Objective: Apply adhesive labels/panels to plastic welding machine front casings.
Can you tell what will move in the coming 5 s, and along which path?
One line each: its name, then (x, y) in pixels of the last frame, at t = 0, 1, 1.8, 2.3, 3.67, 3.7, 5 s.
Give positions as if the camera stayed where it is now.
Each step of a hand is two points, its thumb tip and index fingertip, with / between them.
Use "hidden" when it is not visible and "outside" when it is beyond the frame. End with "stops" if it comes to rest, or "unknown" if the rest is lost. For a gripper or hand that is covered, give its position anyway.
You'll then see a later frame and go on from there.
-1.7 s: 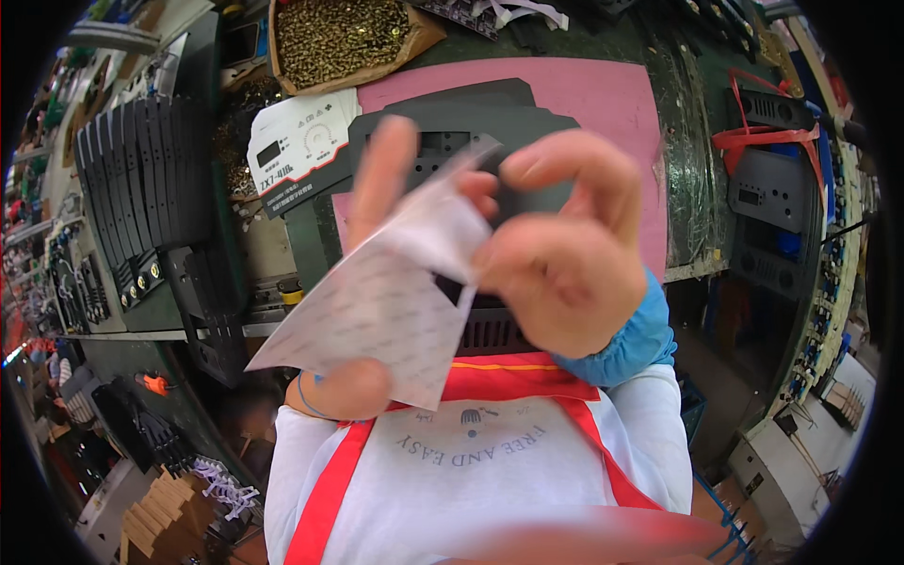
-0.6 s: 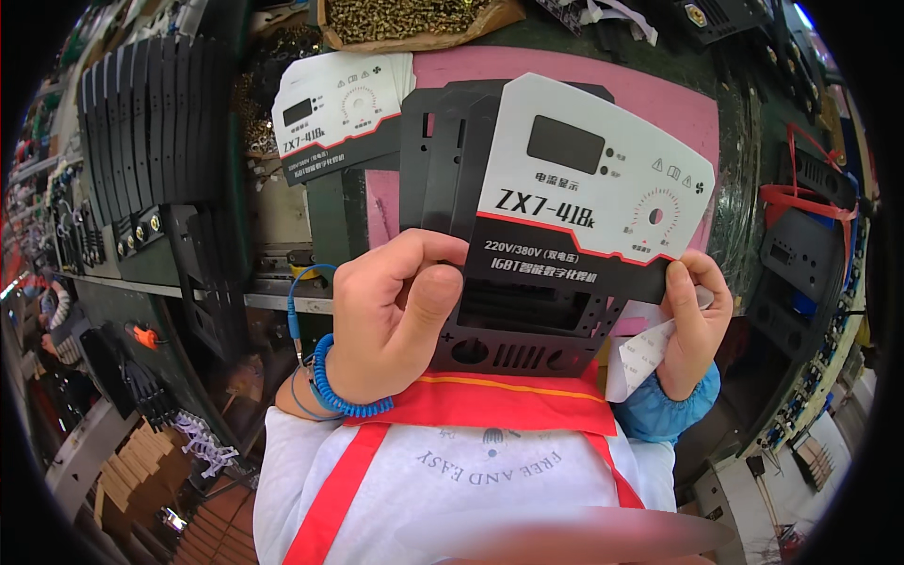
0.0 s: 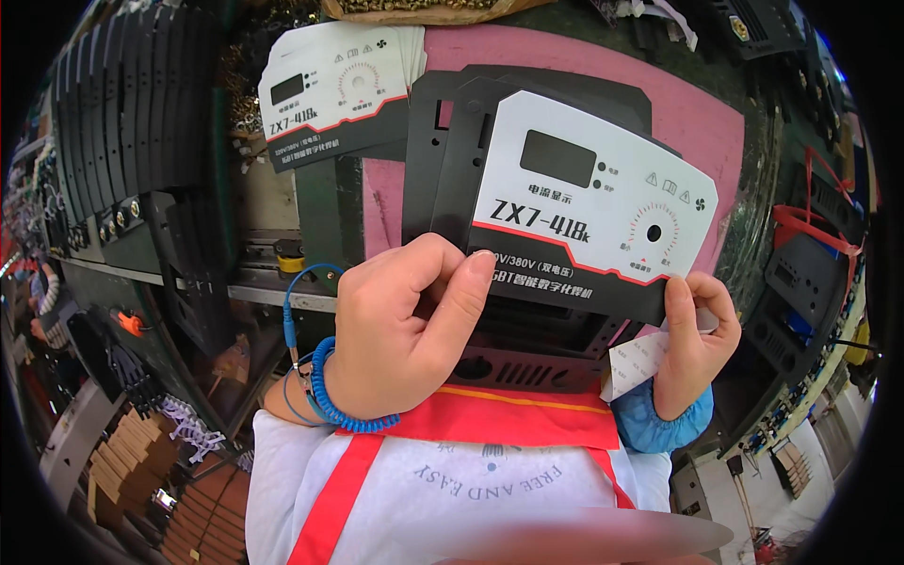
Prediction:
ZX7-418k adhesive label: (590, 209) (578, 216) (573, 210) (617, 222) hidden hidden hidden
ZX7-418k adhesive label: (333, 93) (333, 93) (333, 93) (333, 93) (333, 93) (333, 93) (496, 353)
black plastic front casing: (534, 290) (534, 290) (534, 290) (580, 298) (172, 281) stops
white label backing papers: (638, 360) (631, 360) (632, 349) (619, 385) (651, 373) (651, 373) (616, 408)
left hand: (482, 261)/(456, 293) (458, 265)/(438, 296) (467, 268)/(415, 287) (489, 337)/(472, 250) (199, 301)/(192, 289) (198, 300)/(192, 290) (361, 402)/(336, 374)
right hand: (670, 282)/(675, 281) (659, 287)/(669, 287) (653, 276)/(672, 288) (684, 308)/(722, 254) (720, 288)/(732, 216) (720, 287)/(731, 215) (660, 334)/(701, 298)

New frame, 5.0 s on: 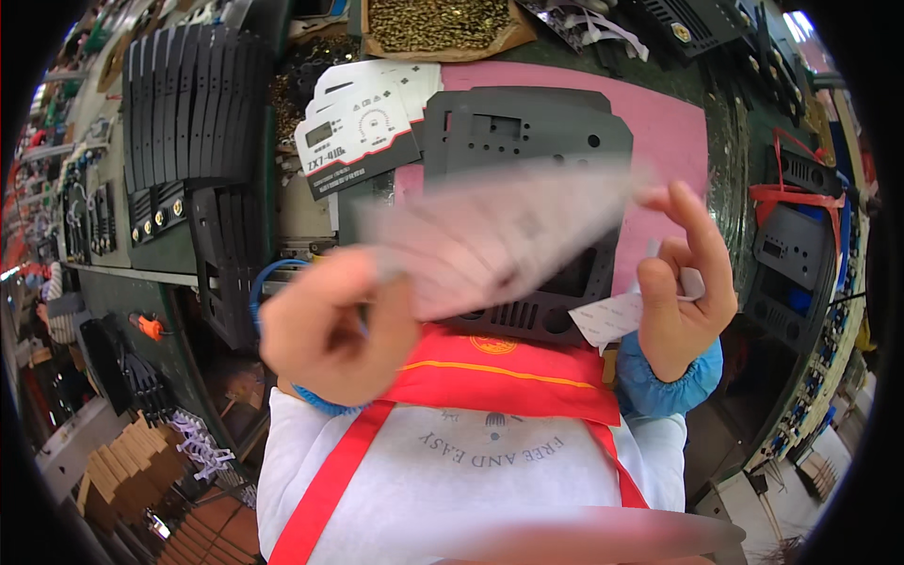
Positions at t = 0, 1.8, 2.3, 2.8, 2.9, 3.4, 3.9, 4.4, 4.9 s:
ZX7-418k adhesive label: (501, 240) (497, 266) (563, 174) (539, 169) (541, 169) (537, 166) stops
white label backing papers: (612, 316) (621, 356) (616, 303) (617, 303) (616, 303) (610, 294) (609, 294) (603, 288) (600, 281)
left hand: (400, 288)/(386, 256) (424, 229)/(420, 117) (484, 235)/(447, 137) (464, 211)/(450, 236) (463, 212)/(450, 237) (460, 213)/(447, 236) (462, 213)/(445, 236) (448, 211)/(434, 234) (447, 207)/(425, 229)
right hand: (633, 248)/(652, 206) (631, 317)/(632, 260) (639, 253)/(646, 238) (640, 216)/(641, 214) (636, 219)/(640, 219) (634, 215)/(638, 215) (634, 217)/(641, 218) (623, 224)/(633, 223) (614, 212)/(629, 215)

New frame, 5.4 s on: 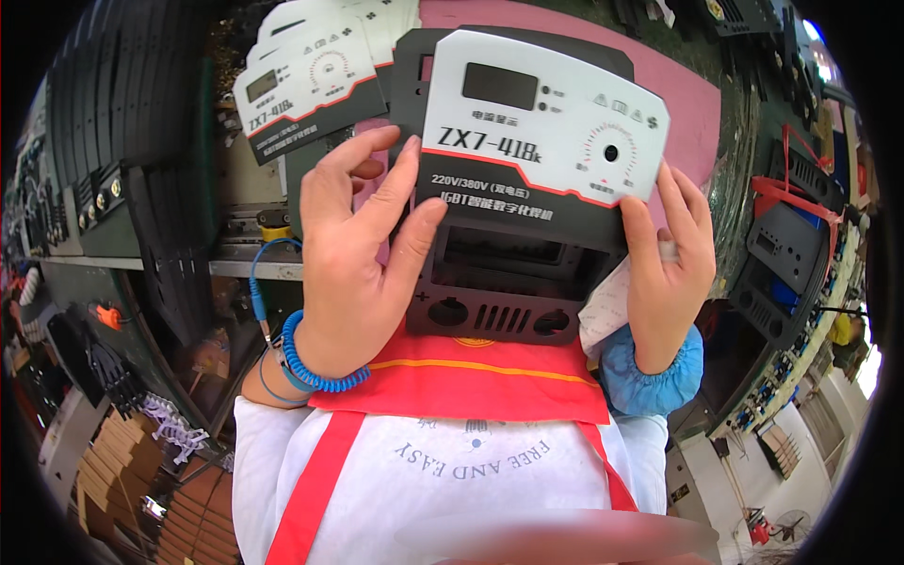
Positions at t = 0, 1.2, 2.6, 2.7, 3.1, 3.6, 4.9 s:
ZX7-418k adhesive label: (308, 92) (308, 92) (590, 227) (591, 235) (626, 225) (646, 219) (519, 240)
black plastic front casing: (516, 219) (148, 250) stops
white label backing papers: (605, 308) (641, 327) hidden hidden hidden hidden (588, 380)
left hand: (428, 210)/(417, 150) (178, 293)/(164, 297) (559, 390)/(634, 271) (572, 420)/(648, 249) (571, 486)/(672, 201) (612, 448)/(675, 188) (487, 272)/(538, 156)
right hand: (632, 205)/(666, 163) (696, 226)/(695, 159) (653, 217)/(683, 164) (635, 230)/(628, 181) (673, 229)/(710, 179) (693, 205)/(708, 174) (612, 299)/(620, 272)

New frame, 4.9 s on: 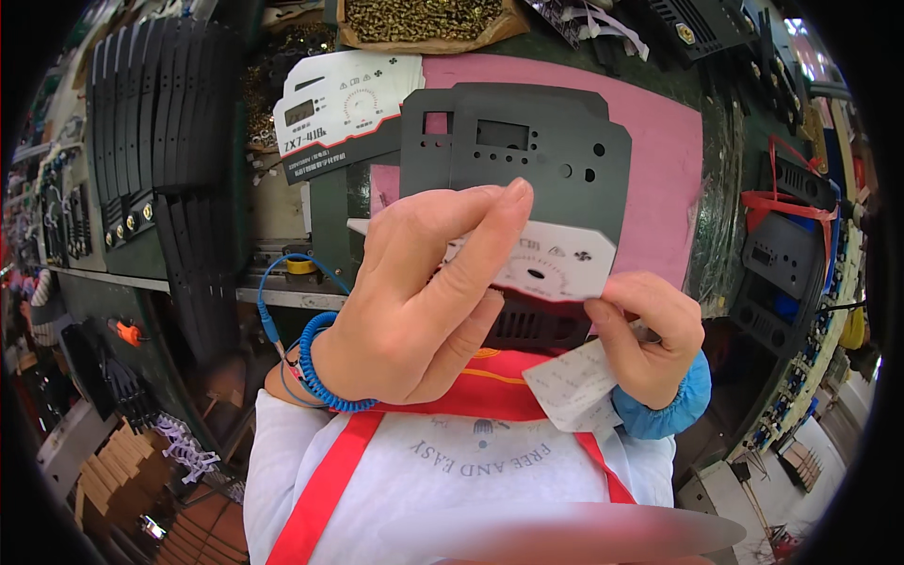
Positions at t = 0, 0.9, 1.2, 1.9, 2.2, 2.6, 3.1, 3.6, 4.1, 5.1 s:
ZX7-418k adhesive label: (516, 268) (544, 174) (542, 172) (536, 180) (538, 183) (533, 181) (541, 182) (400, 38) hidden hidden
ZX7-418k adhesive label: (339, 120) (339, 120) (339, 120) (339, 120) (339, 120) (339, 120) (339, 120) (339, 120) (339, 120) (273, 117)
black plastic front casing: (530, 205) (530, 205) (530, 205) (530, 205) (530, 205) (530, 205) (518, 232) (324, 258) (159, 295) (172, 279)
white label backing papers: (576, 384) (610, 306) (608, 304) (597, 299) (595, 295) (587, 288) (579, 311) (612, 373) (620, 343) (610, 361)
left hand: (479, 286)/(510, 191) (469, 215)/(455, 247) (468, 215)/(451, 247) (458, 219)/(441, 254) (454, 221)/(438, 254) (459, 219)/(428, 246) (466, 237)/(445, 182) (334, 381)/(317, 320) (184, 322)/(168, 320) (261, 187)/(253, 165)
right hand: (595, 312)/(599, 287) (632, 211)/(635, 209) (632, 212)/(636, 210) (624, 213)/(629, 211) (623, 215)/(630, 214) (619, 211)/(629, 211) (611, 222)/(635, 189) (706, 266)/(710, 169) (651, 221)/(637, 164) (654, 246)/(645, 213)

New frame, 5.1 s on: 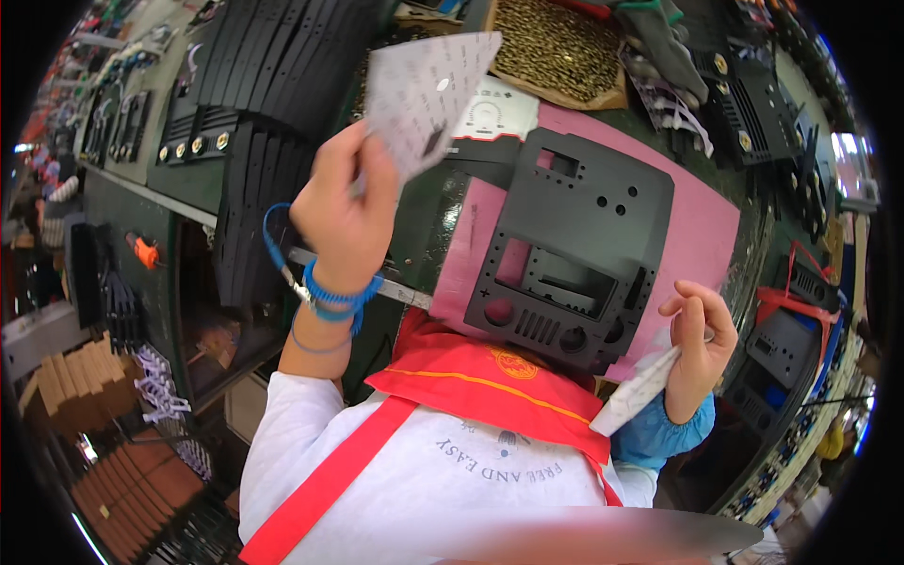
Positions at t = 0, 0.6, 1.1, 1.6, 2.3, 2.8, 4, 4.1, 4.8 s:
ZX7-418k adhesive label: (424, 99) (563, 309) (594, 313) (617, 302) (571, 244) (584, 202) stops
white label backing papers: (636, 391) (687, 318) (615, 341) (700, 355) (603, 355) (616, 326) (602, 312) (602, 312) (609, 302)
left hand: (394, 152)/(393, 130) (586, 374)/(607, 258) (611, 385)/(628, 239) (548, 269)/(577, 191) (531, 225)/(517, 140) (511, 216)/(499, 246) (499, 221)/(489, 244) (498, 221)/(488, 244) (511, 227)/(469, 220)
right hand: (689, 301)/(687, 274) (621, 294)/(631, 257) (630, 287)/(656, 272) (792, 382)/(749, 327) (639, 300)/(645, 287) (650, 258)/(654, 260) (644, 259)/(651, 261) (643, 259)/(651, 261) (643, 248)/(652, 259)

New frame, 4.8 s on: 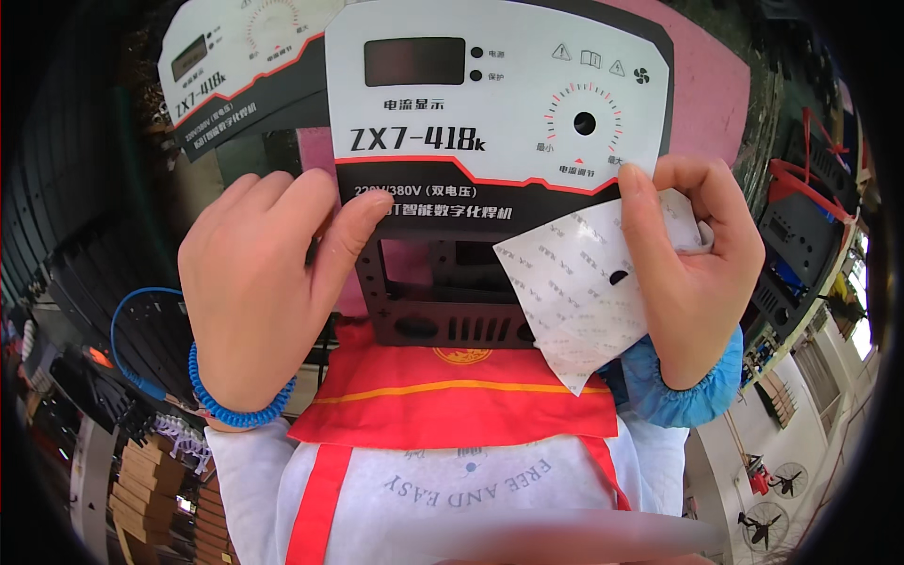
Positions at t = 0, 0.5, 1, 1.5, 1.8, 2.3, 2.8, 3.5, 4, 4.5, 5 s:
ZX7-418k adhesive label: (494, 116) (496, 114) (558, 207) hidden (51, 439) hidden hidden hidden hidden hidden hidden
ZX7-418k adhesive label: (247, 64) (247, 64) (247, 64) (247, 64) (247, 64) (247, 64) (247, 64) (247, 64) (247, 64) (204, 124) (236, 80)
black plastic front casing: (480, 212) (478, 203) (515, 264) (86, 487) (78, 434) (96, 335) (76, 361) (99, 370) stops
black plastic front casing: hidden hidden hidden (464, 207) (464, 207) (469, 178) (478, 170) (508, 159) (560, 196) stops
white label backing papers: (579, 285) (565, 279) (579, 347) (612, 385) (612, 352) (583, 317) (594, 306) (611, 310) (616, 342) (661, 313) (684, 326)
left hand: (376, 202)/(302, 234) (365, 202)/(338, 145) (392, 327)/(339, 230) (181, 532)/(141, 512) (133, 453)/(120, 458) (137, 370)/(127, 358) (112, 410)/(108, 388) (413, 223)/(375, 114) (385, 194)/(320, 102) (101, 217)/(84, 173) (281, 244)/(275, 233)
right hand: (632, 176)/(649, 192) (614, 159)/(623, 142) (676, 277)/(701, 207) (772, 334)/(786, 216) (736, 283)/(730, 204) (593, 233)/(588, 191) (614, 215)/(605, 171) (677, 217)/(681, 163) (628, 270)/(628, 212) (733, 262)/(732, 227) (764, 304)/(783, 263)

